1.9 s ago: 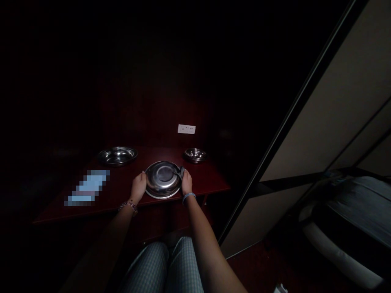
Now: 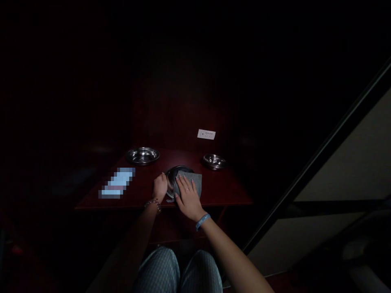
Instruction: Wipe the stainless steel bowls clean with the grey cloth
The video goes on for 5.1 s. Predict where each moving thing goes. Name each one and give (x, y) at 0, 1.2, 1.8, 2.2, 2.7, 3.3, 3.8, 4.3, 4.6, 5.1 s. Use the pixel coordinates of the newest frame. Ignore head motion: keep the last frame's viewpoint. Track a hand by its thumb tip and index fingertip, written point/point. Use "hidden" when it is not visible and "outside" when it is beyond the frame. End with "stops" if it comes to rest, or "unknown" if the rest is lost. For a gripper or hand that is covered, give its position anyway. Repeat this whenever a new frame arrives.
grey cloth: (191, 183) (195, 183) (181, 172) (186, 190) (194, 182) (177, 175) (185, 190) (177, 175) (185, 171) (192, 179)
right hand: (175, 194)/(175, 178) (182, 194)/(183, 177) (168, 175)/(167, 166) (178, 204)/(171, 189) (190, 184)/(188, 174) (168, 175)/(169, 165) (180, 198)/(173, 186) (169, 176)/(168, 168) (178, 168)/(178, 163) (193, 176)/(193, 169)

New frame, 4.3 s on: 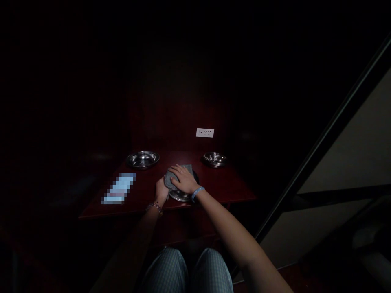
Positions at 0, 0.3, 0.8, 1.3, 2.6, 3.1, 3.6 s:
large stainless steel bowl: (183, 186) (181, 185) (182, 183) (180, 178) (182, 184) (181, 184) (186, 178)
grey cloth: (178, 176) (185, 172) (193, 179) (189, 188) (195, 179) (197, 187) (180, 182)
right hand: (170, 178)/(168, 169) (178, 169)/(178, 164) (194, 176)/(194, 169) (180, 194)/(178, 180) (194, 175)/(193, 168) (189, 193)/(189, 178) (173, 191)/(168, 178)

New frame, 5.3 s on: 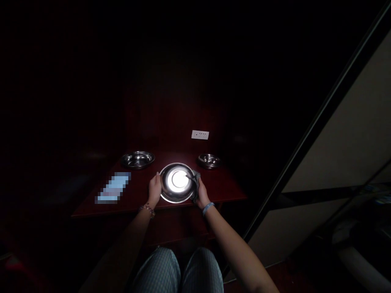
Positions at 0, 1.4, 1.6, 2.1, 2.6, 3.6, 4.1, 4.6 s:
large stainless steel bowl: (178, 182) (182, 208) (179, 212) (192, 178) (184, 186) (185, 187) (181, 181) (170, 180)
grey cloth: (195, 184) (207, 197) (205, 200) (190, 195) (189, 206) (190, 176) (200, 174) (210, 172)
left hand: (159, 172)/(161, 181) (183, 179)/(181, 186) (187, 179)/(183, 185) (166, 174)/(179, 188) (170, 179)/(177, 180) (175, 180)/(182, 178) (165, 178)/(170, 176) (155, 176)/(161, 173)
right hand: (196, 174)/(189, 175) (196, 179)/(192, 187) (191, 182)/(187, 191) (191, 196)/(193, 199) (186, 215)/(183, 210) (187, 179)/(185, 172) unknown

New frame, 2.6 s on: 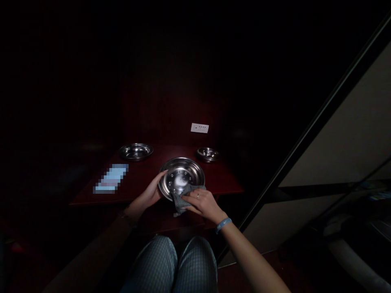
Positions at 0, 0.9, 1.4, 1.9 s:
large stainless steel bowl: (181, 178) (183, 179) (178, 173) (167, 172)
grey cloth: (185, 198) (187, 168) (198, 167) (208, 165)
left hand: (167, 171)/(174, 173) (172, 172)/(179, 171) (162, 170)/(168, 168) (153, 168)/(158, 165)
right hand: (182, 206)/(179, 201) (184, 171)/(183, 165) unknown

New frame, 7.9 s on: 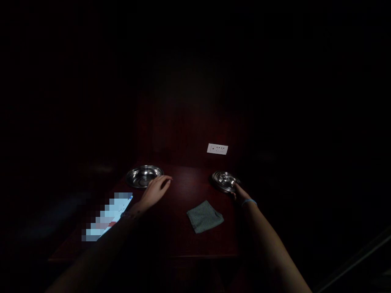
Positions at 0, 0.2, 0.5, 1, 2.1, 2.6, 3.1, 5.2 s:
grey cloth: (205, 216) (205, 216) (205, 216) (205, 216) (205, 216) (205, 216) (207, 225) (172, 230)
large stainless steel bowl: (145, 176) (145, 176) (144, 174) (143, 173) (197, 199) (184, 197) (181, 198) hidden
left hand: (174, 184)/(175, 184) (154, 177)/(152, 180) (150, 176)/(147, 183) (150, 184)/(147, 185) (184, 221)/(191, 216) (175, 209)/(176, 203) (169, 207)/(169, 198) unknown

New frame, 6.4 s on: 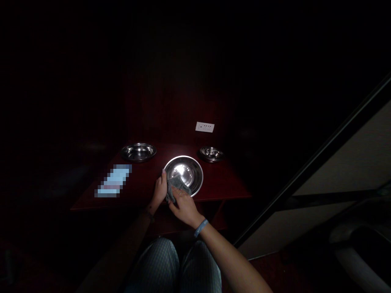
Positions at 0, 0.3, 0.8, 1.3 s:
grey cloth: (177, 188) (182, 192) (192, 184) (201, 184)
right hand: (169, 201)/(166, 187) (181, 203)/(176, 193) (200, 183)/(196, 184) (204, 182)/(204, 179)

